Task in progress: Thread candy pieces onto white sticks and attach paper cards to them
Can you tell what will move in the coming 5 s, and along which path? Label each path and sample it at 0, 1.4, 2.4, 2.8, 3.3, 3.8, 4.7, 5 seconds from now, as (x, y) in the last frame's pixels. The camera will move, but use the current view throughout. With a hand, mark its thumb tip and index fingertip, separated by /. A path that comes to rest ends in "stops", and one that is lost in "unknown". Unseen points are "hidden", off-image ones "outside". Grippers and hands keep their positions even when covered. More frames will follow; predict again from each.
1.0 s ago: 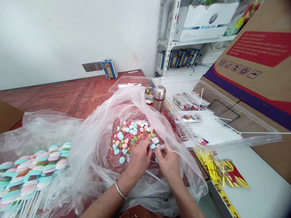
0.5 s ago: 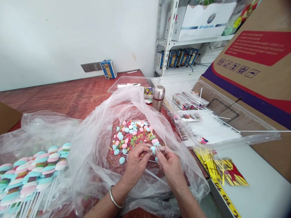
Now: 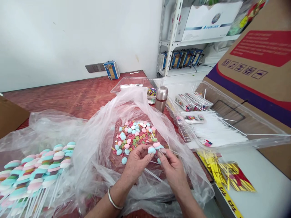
white stick with pastel candies: (157, 146) (158, 162) (153, 168) (156, 170) (157, 157) (157, 156) (149, 154) (152, 155)
blue and pink marshmallow: (151, 150) (149, 149) (147, 160) hidden hidden hidden hidden hidden
left hand: (155, 154)/(153, 149) (148, 153)/(151, 146) (146, 149)/(154, 158) (151, 154)/(160, 163) (129, 145)/(132, 143) (121, 145)/(125, 143) (129, 146)/(131, 148) (124, 145)/(127, 146)
right hand: (159, 154)/(156, 155) (163, 172)/(159, 169) (159, 179)/(153, 178) (155, 178)/(150, 171) (161, 163)/(161, 170) (160, 163)/(161, 170) (152, 158)/(154, 166) (155, 160)/(156, 168)

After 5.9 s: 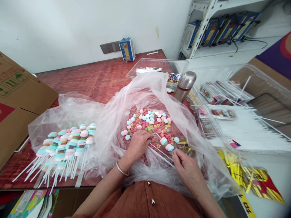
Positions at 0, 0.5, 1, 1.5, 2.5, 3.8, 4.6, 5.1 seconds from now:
white stick with pastel candies: (170, 147) (165, 153) (170, 153) (170, 152) (167, 153) (183, 136) (172, 138) (170, 140)
left hand: (151, 138)/(154, 137) (144, 143)/(145, 141) (145, 142)/(146, 140) (151, 146)/(152, 146) (139, 159)/(141, 158) (154, 123)/(153, 123) (157, 121)/(158, 120) (159, 127)/(158, 126)
right hand: (173, 153)/(175, 162) (170, 157)/(171, 166) (175, 159)/(176, 167) (175, 158)/(176, 165) (172, 160)/(172, 167) (186, 142)/(181, 145) (176, 142)/(172, 148) (174, 145)/(173, 153)

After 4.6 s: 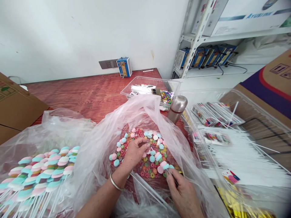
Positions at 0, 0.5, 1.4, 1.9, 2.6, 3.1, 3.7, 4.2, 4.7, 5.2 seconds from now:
white stick with pastel candies: (165, 165) (162, 169) (166, 165) (167, 164) (163, 168) (163, 169) (161, 171) (166, 167) (167, 180) (163, 164)
small candy ring: hidden hidden hidden (154, 141) (156, 146) (158, 148) (159, 152) (160, 151) hidden hidden
left hand: (149, 144)/(150, 143) (151, 153)/(150, 150) (151, 144)/(154, 142) (153, 139)/(154, 142) (158, 147)/(157, 146) (156, 149)/(160, 147) (157, 152)/(162, 151) (154, 149)/(155, 144) (161, 158)/(167, 166) (139, 153)/(143, 149)
right hand: (169, 173)/(165, 178) (167, 176)/(166, 186) (169, 174)/(164, 176) (169, 173)/(165, 176) (166, 175)/(162, 182) (166, 175)/(159, 178) (163, 178)/(158, 186) (168, 175)/(164, 181) (170, 195)/(165, 193) (162, 171)/(161, 178)

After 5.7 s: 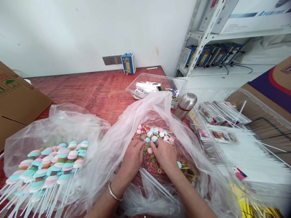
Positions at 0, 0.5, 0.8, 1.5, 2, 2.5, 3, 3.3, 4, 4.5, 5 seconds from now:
white stick with pastel candies: (156, 140) (161, 140) (168, 142) (167, 146) (161, 150) (165, 163) (163, 166) (164, 168) (162, 161) (158, 168) outside
blue and white marshmallow: hidden (154, 142) (160, 147) (160, 150) (157, 152) (148, 141) (151, 142) (152, 143) (156, 143) (148, 148) outside
left hand: (143, 146)/(147, 145) (154, 144)/(156, 141) (161, 150)/(160, 145) (165, 157)/(168, 146) (164, 158)/(166, 148) (150, 142)/(149, 138) (153, 145)/(152, 138) (153, 146)/(153, 139) (154, 146)/(155, 139) (152, 145)/(154, 150) (23, 152)/(15, 145)
right hand: (153, 142)/(156, 146) (155, 144)/(155, 140) (162, 147)/(161, 139) (162, 153)/(162, 147) (161, 155)/(159, 151) (167, 170)/(163, 176) (164, 172)/(165, 186) (163, 171)/(158, 181) (162, 166)/(156, 172) (158, 174)/(154, 166) (165, 172)/(160, 169)

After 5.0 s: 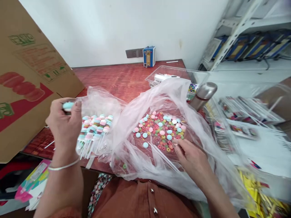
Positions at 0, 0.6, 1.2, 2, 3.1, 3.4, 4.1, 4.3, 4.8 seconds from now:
white stick: hidden (166, 153) (185, 146) (176, 133) (171, 142) (172, 142) (172, 141) (173, 142) (168, 145)
blue and pink marshmallow: hidden hidden hidden (169, 135) (166, 129) (167, 131) (170, 134) (168, 133) (163, 134)
left hand: (83, 105)/(78, 102) (111, 129)/(112, 123) (179, 162)/(182, 170) (166, 126)/(166, 127) (169, 134)/(170, 127) (169, 135)/(171, 127) (171, 137)/(170, 125) (171, 135)/(166, 122) (163, 126)/(165, 130)
right hand: (174, 145)/(170, 144) (173, 156)/(167, 153) (181, 149)/(173, 141) (169, 135)/(169, 137) (172, 147)/(167, 152) (172, 144)/(170, 153) (172, 143)/(169, 145) (175, 146)/(171, 152) (171, 151)/(166, 153)

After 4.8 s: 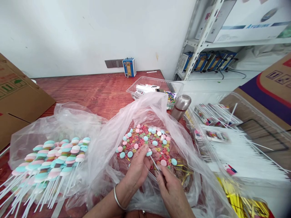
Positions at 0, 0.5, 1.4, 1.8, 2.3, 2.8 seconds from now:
white stick: (155, 164) (156, 160) (169, 156) (166, 156) (164, 160) (175, 154)
blue and pink marshmallow: (149, 153) (154, 155) (167, 150) (164, 151) (161, 155) (173, 148)
left hand: (148, 145)/(150, 148) (155, 148)/(157, 153) (155, 135)/(157, 137) (160, 137)/(159, 139) (142, 140)/(148, 138) (154, 146)/(162, 148)
right hand: (158, 172)/(154, 174) (157, 165)/(151, 165) (171, 160)/(168, 166) (168, 160)/(166, 167) (167, 164)/(165, 171) (175, 159)/(171, 163)

